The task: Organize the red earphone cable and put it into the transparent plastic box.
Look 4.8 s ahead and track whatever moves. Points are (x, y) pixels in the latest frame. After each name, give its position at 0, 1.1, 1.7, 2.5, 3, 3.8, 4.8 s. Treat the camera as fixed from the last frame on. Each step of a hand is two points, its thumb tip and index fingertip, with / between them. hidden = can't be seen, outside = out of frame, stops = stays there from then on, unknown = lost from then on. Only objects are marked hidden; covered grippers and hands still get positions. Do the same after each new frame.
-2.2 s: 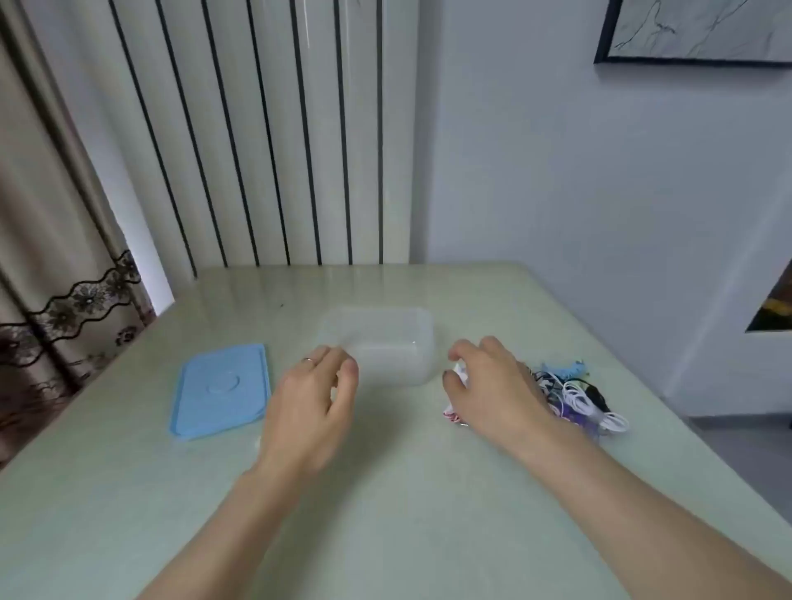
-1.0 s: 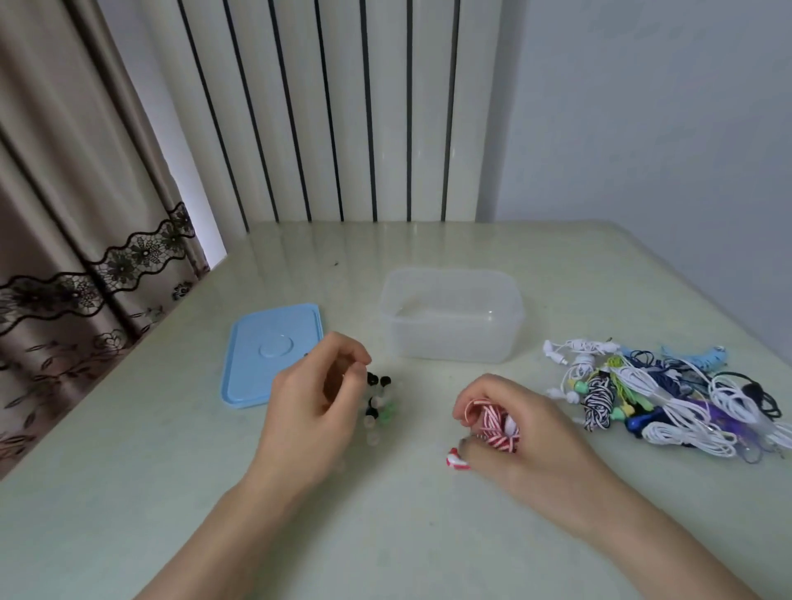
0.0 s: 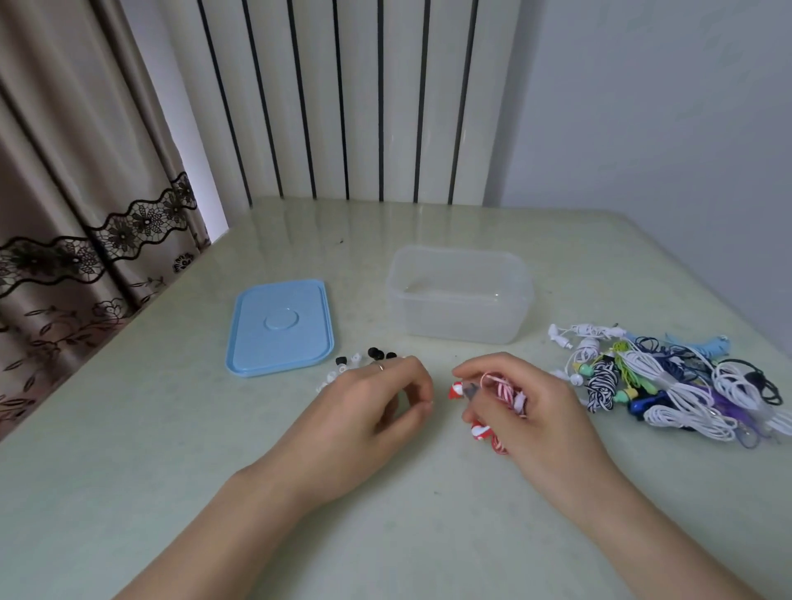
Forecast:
red and white earphone cable: (497, 406) (490, 418) (493, 423) (498, 433) (496, 434) stops
translucent white ear tip: hidden (438, 392) (441, 398) (445, 404) (447, 395) (451, 381) (449, 378)
left hand: (424, 405)/(423, 411) (433, 399)/(441, 390) (438, 403)/(442, 400) (445, 406)/(442, 404) (441, 400)/(438, 395) (442, 387)/(430, 393) (440, 382)/(433, 385)
right hand: (473, 392)/(457, 384) (456, 388)/(451, 387) (454, 395)/(455, 398) (460, 403)/(457, 406) (458, 398)/(458, 403) (460, 383)/(458, 390) (458, 379)/(449, 376)

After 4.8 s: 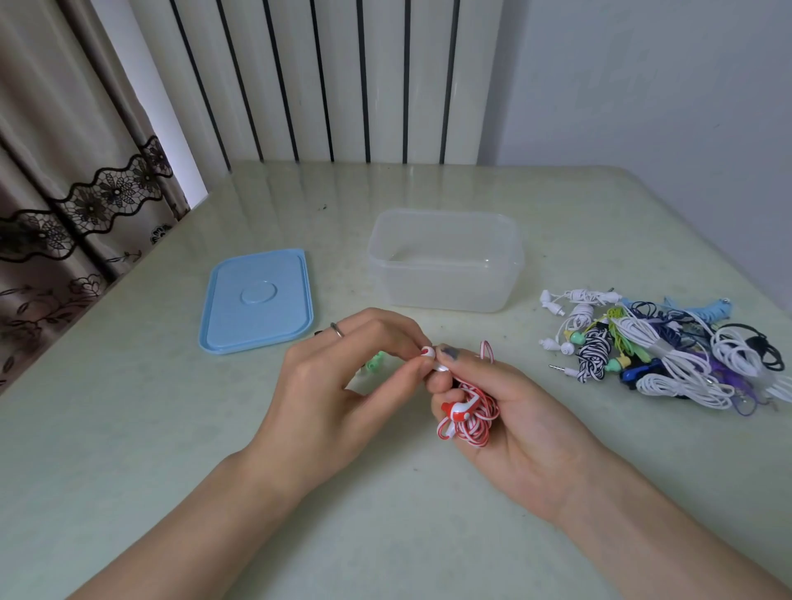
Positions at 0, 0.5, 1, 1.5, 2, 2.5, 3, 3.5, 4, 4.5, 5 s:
red and white earphone cable: (470, 409) (468, 411) (471, 408) (474, 403) (478, 406) (477, 404) (478, 405) (476, 394) (471, 377) (465, 378) (463, 404)
translucent white ear tip: (428, 353) (426, 351) (424, 349) (428, 347) (432, 345) (436, 342) (430, 341) (424, 340) (437, 325) (444, 327) hidden
left hand: (418, 357)/(411, 360) (423, 345)/(419, 358) (434, 357)/(425, 350) (431, 348)/(432, 353) (428, 344)/(419, 351) (428, 346)/(423, 355) (429, 345)/(421, 350) (431, 351)/(425, 329) (458, 390)/(457, 371) (434, 370)/(441, 362) (413, 352)/(421, 344)
right hand: (437, 353)/(426, 351) (431, 354)/(420, 354) (440, 348)/(427, 347) (444, 346)/(438, 346) (444, 342)/(447, 345) (444, 346)/(439, 343) (443, 349)/(449, 350) (452, 335)/(418, 338) (454, 339)/(430, 318) (450, 339)/(438, 308) (424, 349)/(439, 358)

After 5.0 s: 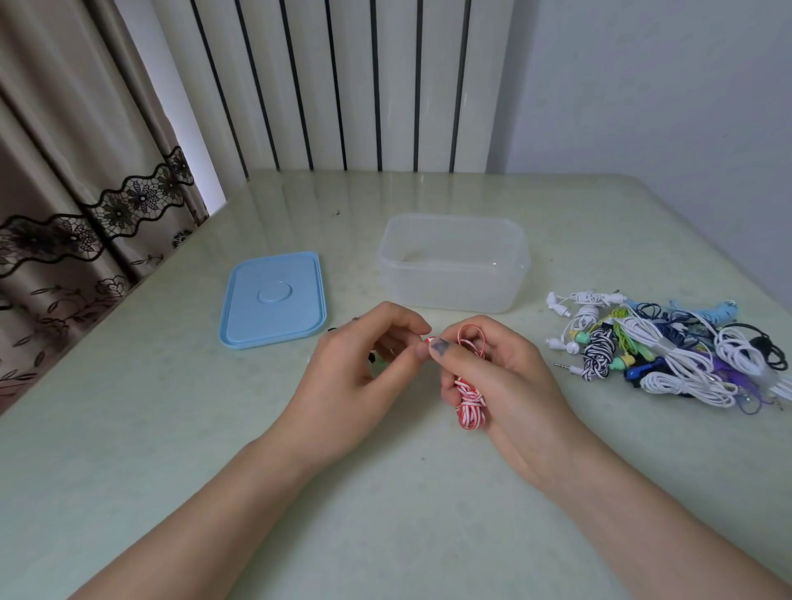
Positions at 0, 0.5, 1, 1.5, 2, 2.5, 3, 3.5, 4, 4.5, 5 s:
red and white earphone cable: (469, 396) (472, 394) (473, 390) (469, 396) (466, 395) (470, 398) (483, 404) (486, 405) (485, 409) (480, 403) (458, 375)
translucent white ear tip: hidden (365, 364) (381, 362) (398, 359) (417, 356) (419, 352) (425, 358) (437, 348) (431, 348) (430, 347) hidden
left hand: (421, 346)/(429, 339) (348, 373)/(358, 358) (368, 361)/(365, 365) (425, 365)/(417, 368) (420, 368)/(417, 358) (420, 363)/(425, 352) (423, 364)/(418, 356) (430, 348)/(424, 354) (434, 354)/(421, 358) (432, 352)/(419, 359) (403, 336)/(405, 343)
right hand: (432, 343)/(446, 352) (441, 345)/(444, 344) (448, 351)/(435, 340) (439, 346)/(432, 343) (431, 351)/(431, 346) (431, 351)/(433, 348) (434, 362)/(445, 366) (441, 350)/(455, 358) (439, 342)/(446, 356) (449, 330)/(431, 350) (466, 357)/(417, 344)

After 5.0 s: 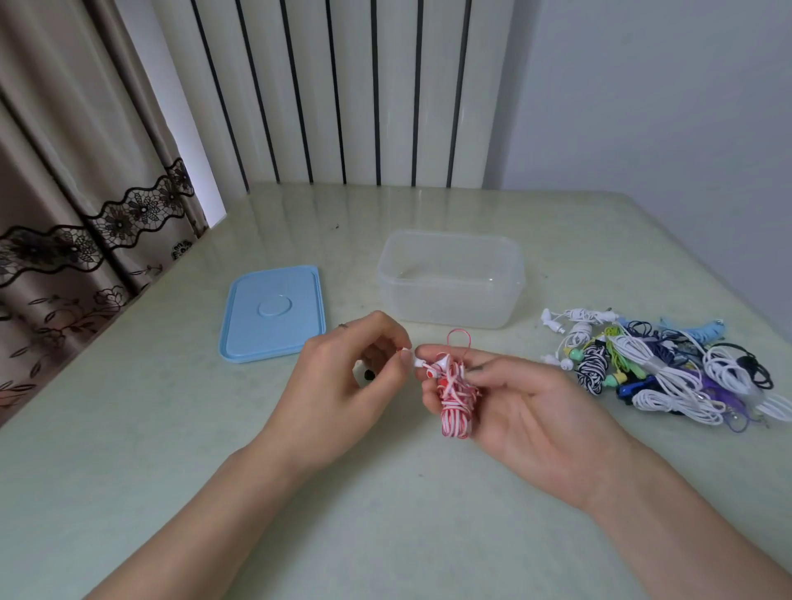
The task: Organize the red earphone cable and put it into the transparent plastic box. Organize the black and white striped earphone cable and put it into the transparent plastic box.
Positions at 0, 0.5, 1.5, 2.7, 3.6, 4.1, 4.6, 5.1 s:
red and white earphone cable: (455, 393) (443, 251) hidden (428, 286) stops
black and white striped earphone cable: (593, 366) (593, 366) (593, 366) (494, 385) (493, 400) (477, 403) stops
left hand: (402, 353)/(404, 361) (425, 232)/(411, 236) (459, 277)/(451, 281) (471, 383)/(477, 358) (322, 324)/(343, 335) (377, 362)/(379, 359) (383, 344)/(379, 350) (417, 348)/(415, 358)
right hand: (464, 375)/(415, 362) (427, 240)/(433, 237) (578, 306)/(573, 302) (469, 351)/(476, 377) (438, 362)/(432, 363) (433, 361)/(428, 357) (440, 356)/(431, 348) (445, 357)/(432, 351)

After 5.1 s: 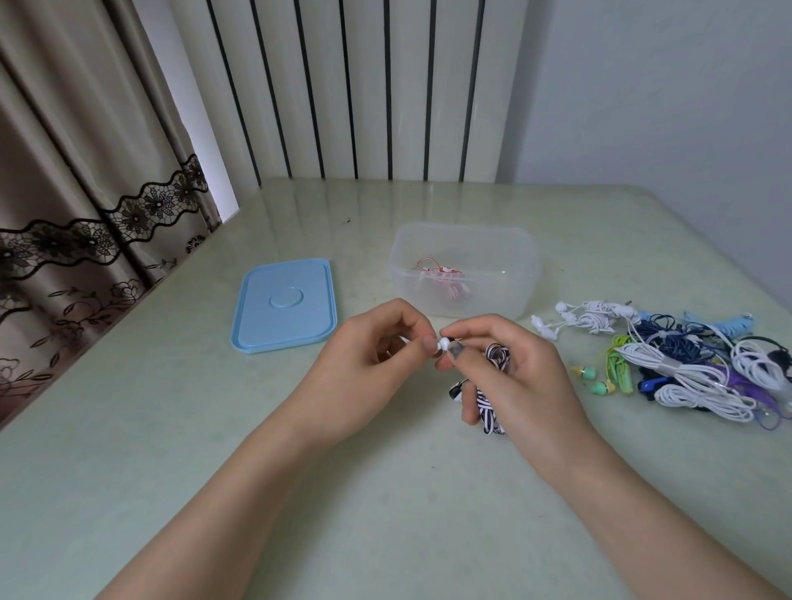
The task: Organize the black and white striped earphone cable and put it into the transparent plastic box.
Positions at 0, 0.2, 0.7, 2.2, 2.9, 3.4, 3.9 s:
translucent white ear tip: hidden (438, 347) (438, 347) (451, 337) hidden hidden (451, 331)
left hand: (431, 338)/(428, 348) (433, 342)/(432, 347) (439, 350)/(434, 350) (446, 343)/(442, 342) (445, 335)/(447, 336) (444, 338)/(446, 338) (444, 336)/(439, 347)
right hand: (458, 348)/(445, 341) (460, 351)/(453, 337) (457, 348)/(457, 344) (462, 340)/(455, 354) stops

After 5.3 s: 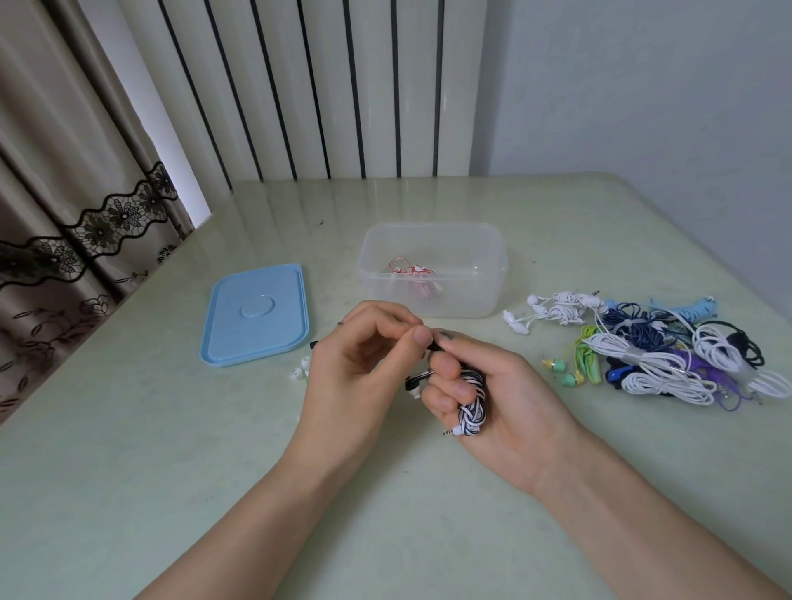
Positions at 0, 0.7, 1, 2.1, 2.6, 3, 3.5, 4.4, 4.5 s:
black and white striped earphone cable: (470, 401) (471, 402) (471, 403) (473, 379) (450, 401) (456, 394) (457, 394) (456, 398) (457, 400)
translucent white ear tip: hidden hidden (420, 334) (446, 321) hidden hidden hidden hidden hidden
left hand: (424, 332)/(421, 347) (424, 337)/(413, 346) (427, 343)/(420, 348) (413, 359)/(408, 353) (408, 346)/(413, 348) (326, 360)/(337, 355) (338, 367)/(345, 362) (397, 363)/(392, 365) (406, 366)/(395, 363)
right hand: (433, 337)/(432, 335) (434, 336)/(443, 339) (437, 336)/(441, 338) (448, 322)/(432, 307) (426, 342)/(418, 347) (431, 339)/(419, 341) (428, 345)/(419, 339) (423, 351)/(418, 346) (419, 349)/(420, 347)

